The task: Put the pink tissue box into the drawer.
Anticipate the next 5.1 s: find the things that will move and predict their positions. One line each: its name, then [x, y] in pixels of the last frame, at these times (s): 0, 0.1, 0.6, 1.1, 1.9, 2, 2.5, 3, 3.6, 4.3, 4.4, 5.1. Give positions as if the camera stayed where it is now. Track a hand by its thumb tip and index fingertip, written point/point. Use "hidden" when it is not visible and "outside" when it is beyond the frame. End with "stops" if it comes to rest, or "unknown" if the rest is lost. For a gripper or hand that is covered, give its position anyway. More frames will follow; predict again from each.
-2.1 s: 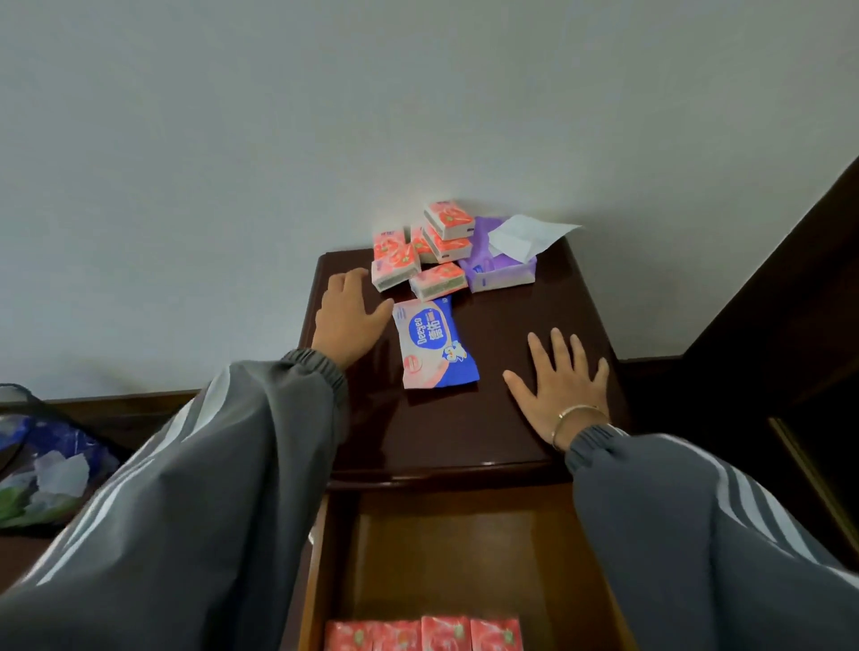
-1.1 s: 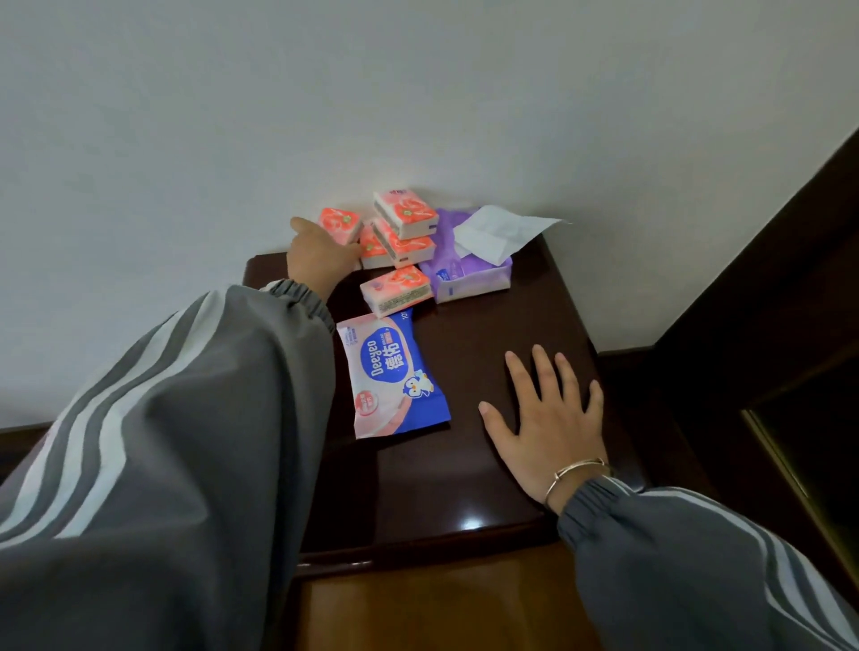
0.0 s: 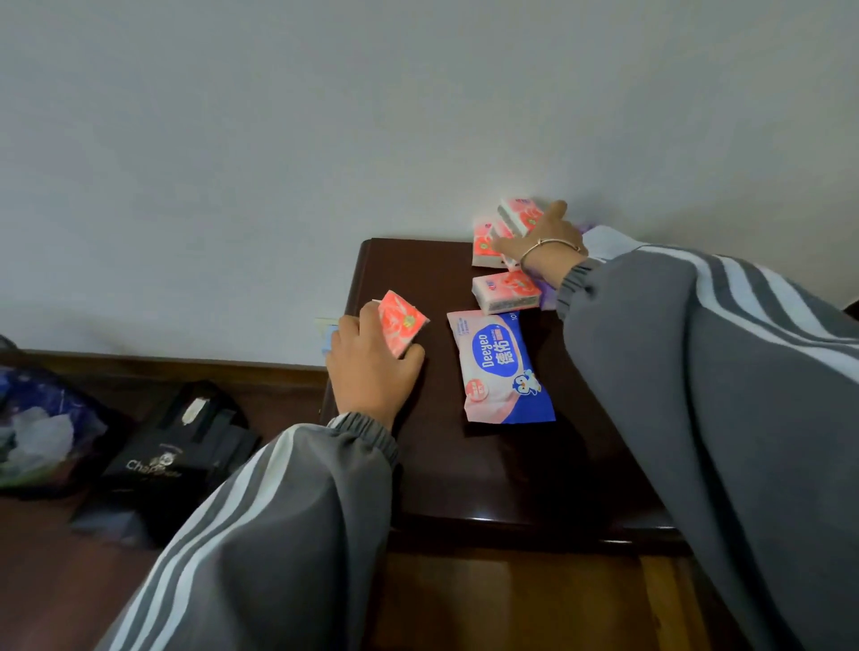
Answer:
pink pocket tissue pack: [400, 322] [400, 323] [374, 331] [352, 645] outside outside outside outside outside outside stops
pink pocket tissue pack: hidden hidden [395, 323] [399, 621] outside outside outside outside outside outside stops
pink pocket tissue pack: [521, 215] [519, 214] [664, 409] outside outside outside [591, 649] [610, 630] outside outside outside outside
pink pocket tissue pack: [506, 235] [506, 234] [634, 451] outside outside outside outside outside outside outside stops
left hand: [411, 346]/[375, 311] [409, 345]/[375, 311] [398, 345]/[370, 330] outside/[358, 596] outside outside outside outside outside outside outside outside
right hand: [491, 239]/[550, 214] [495, 240]/[544, 219] [625, 458]/[666, 411] outside outside outside outside/[630, 647] outside/[650, 645] outside outside outside outside

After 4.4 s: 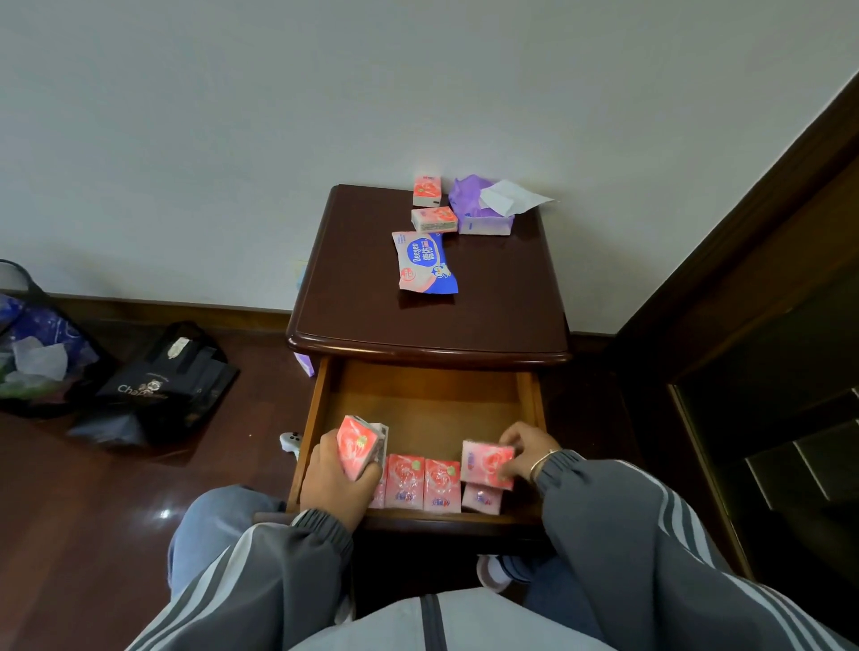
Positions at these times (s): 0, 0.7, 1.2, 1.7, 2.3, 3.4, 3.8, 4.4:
pink pocket tissue pack: [356, 446] [360, 445] [360, 445] [360, 445] [357, 448] [377, 416] [369, 424] [339, 429]
pink pocket tissue pack: [380, 442] [381, 438] [382, 439] [382, 439] [381, 442] [454, 445] [445, 448] [398, 423]
pink pocket tissue pack: [487, 464] [520, 484] [507, 488] [514, 487] [509, 490] hidden hidden hidden
left hand: [376, 458]/[349, 431] [380, 453]/[351, 431] [379, 455]/[349, 431] [379, 456]/[351, 432] [381, 459]/[354, 434] [368, 424]/[360, 382] [368, 431]/[384, 412] [317, 436]/[314, 406]
right hand: [497, 473]/[498, 448] [516, 459]/[500, 442] [485, 494]/[482, 459] [487, 489]/[495, 449] [509, 482]/[507, 478] [463, 437]/[464, 431] [461, 447]/[447, 412] [402, 420]/[417, 419]

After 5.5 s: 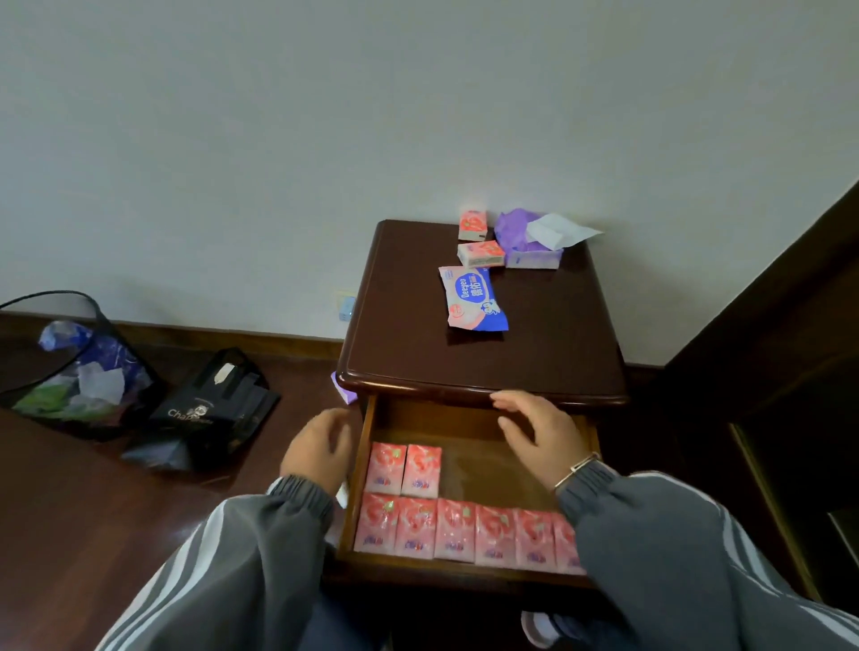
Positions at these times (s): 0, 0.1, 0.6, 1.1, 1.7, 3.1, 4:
pink pocket tissue pack: [481, 254] [481, 254] [481, 254] [483, 203] [468, 198] [456, 433] [386, 514]
pink pocket tissue pack: [472, 224] [472, 224] [472, 224] [472, 224] [475, 209] [486, 437] [498, 495]
left hand: [344, 427]/[344, 411] [344, 383]/[345, 369] [478, 261]/[467, 238] [501, 206]/[468, 209] [483, 203]/[451, 199] [486, 426]/[482, 406] [401, 490]/[387, 489]
right hand: [501, 419]/[491, 396] [544, 379]/[543, 355] [527, 329]/[550, 302] [530, 326]/[552, 302] [530, 324]/[552, 301] [480, 424]/[476, 419] [510, 487]/[504, 487]

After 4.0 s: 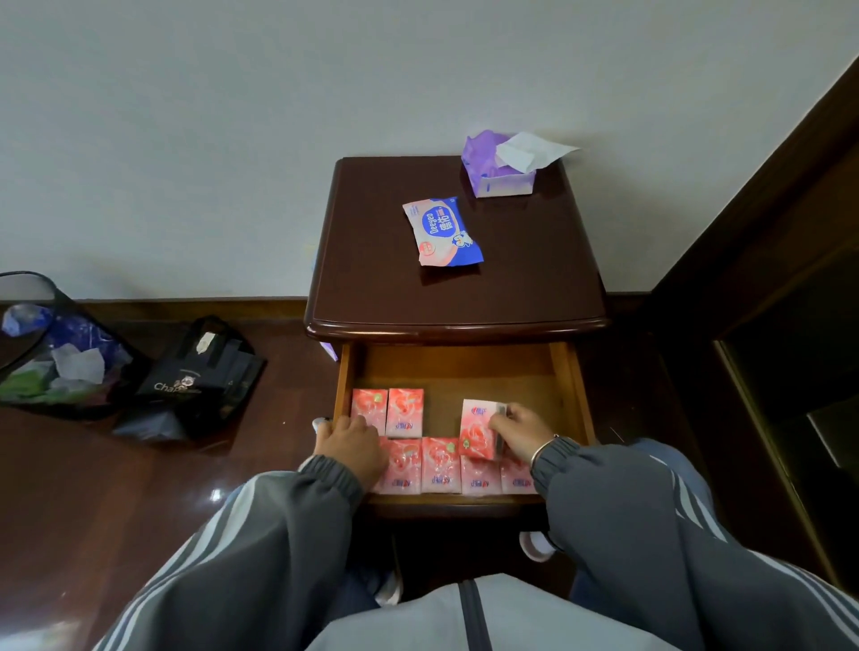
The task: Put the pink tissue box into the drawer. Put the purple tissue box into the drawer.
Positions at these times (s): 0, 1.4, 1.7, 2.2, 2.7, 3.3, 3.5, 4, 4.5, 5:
pink pocket tissue pack: [481, 430] [398, 464] stops
pink and blue wet wipes pack: [443, 232] [443, 232] [443, 232] [443, 232] [446, 235] [422, 277] [420, 351] [464, 416] [466, 386] [464, 385]
purple tissue pack with white tissue sticking out: [498, 165] [498, 165] [498, 165] [498, 165] [497, 165] [541, 257] [570, 324] [560, 408] [528, 411] [491, 384]
left hand: [383, 435]/[370, 436] [354, 454]/[342, 405] [356, 446]/[343, 407] [399, 266]/[382, 259] [447, 242]/[418, 243] [408, 281]/[398, 282] [406, 355]/[396, 352] [445, 409]/[442, 416] [438, 409]/[442, 378] [348, 442]/[330, 401]
right hand: [491, 421]/[485, 422] [404, 485]/[404, 426] [404, 462]/[403, 406] [551, 253]/[555, 240] [503, 198]/[504, 174] [570, 290]/[576, 299] [611, 361]/[624, 362] [598, 434]/[593, 430] [551, 432]/[538, 424] [520, 413]/[512, 409]

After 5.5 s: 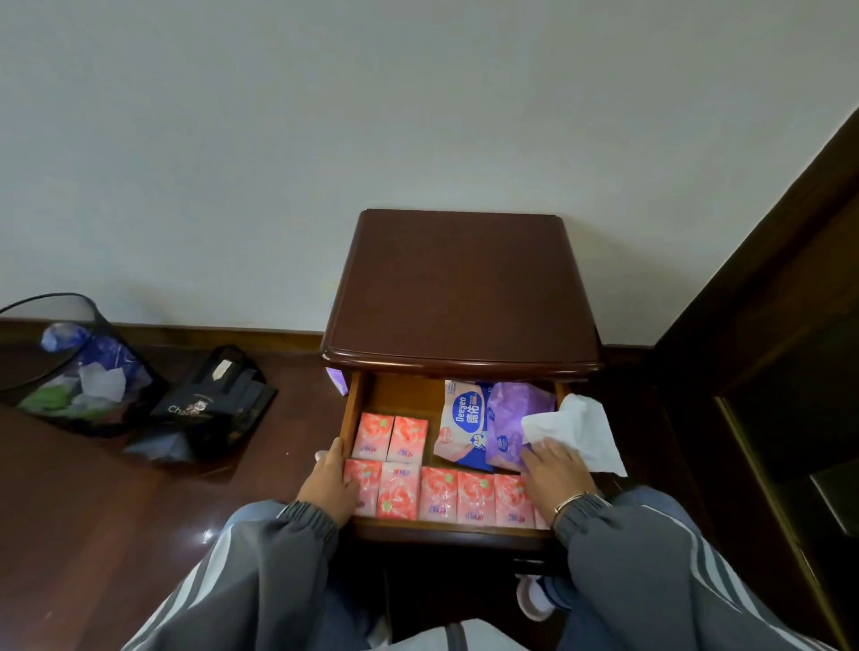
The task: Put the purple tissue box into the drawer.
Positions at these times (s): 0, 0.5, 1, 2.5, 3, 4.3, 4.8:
purple soft tissue pack: [337, 380] [337, 380] [337, 380] [236, 426] [123, 349] [426, 443] [415, 417]
left hand: [353, 472]/[340, 436] [347, 475]/[347, 440] [247, 391]/[251, 381] [236, 418]/[246, 433] [127, 373]/[133, 371] [402, 446]/[404, 452] [398, 409]/[379, 407]
right hand: [523, 468]/[520, 445] [440, 472]/[434, 469] [258, 392]/[251, 393] [260, 436]/[257, 438] [198, 342]/[174, 329] [518, 549]/[520, 526] [514, 547]/[516, 524]

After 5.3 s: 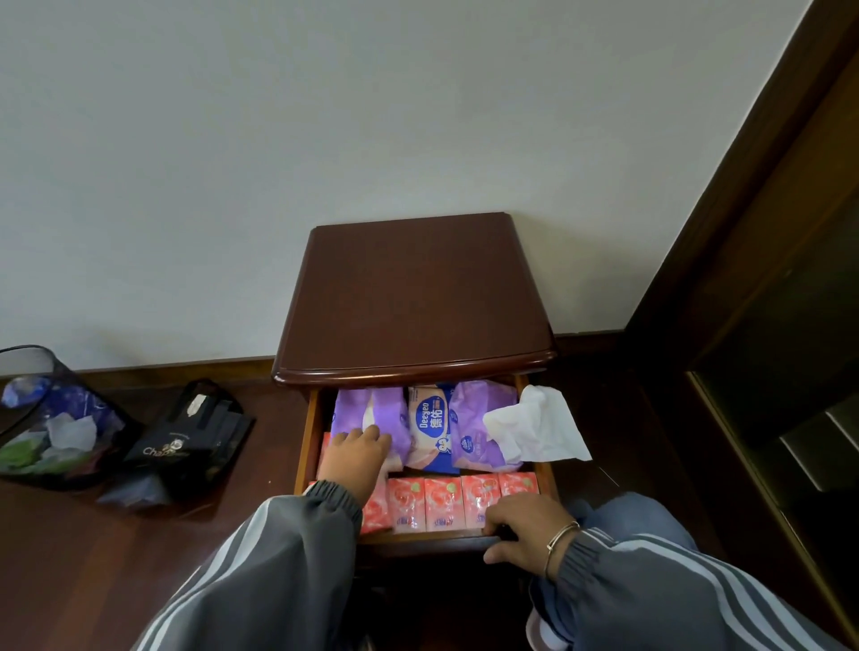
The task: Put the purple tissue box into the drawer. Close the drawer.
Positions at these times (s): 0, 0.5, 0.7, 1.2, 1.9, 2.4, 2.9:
purple soft tissue pack: [370, 425] [418, 420] [420, 422] [420, 422] hidden hidden hidden
wooden drawer with blue and green tissue packs: hidden hidden hidden hidden [429, 475] [428, 483] [424, 437]
left hand: [364, 451]/[381, 436] [419, 443]/[426, 434] [418, 457]/[426, 447] [368, 597]/[381, 470] [361, 407]/[355, 355] [396, 579]/[399, 582] [383, 514]/[390, 495]
right hand: [479, 548]/[484, 527] [479, 548]/[484, 526] [482, 548]/[485, 524] [494, 565]/[485, 453] [484, 381]/[495, 330] [487, 550]/[476, 569] [485, 484]/[473, 474]

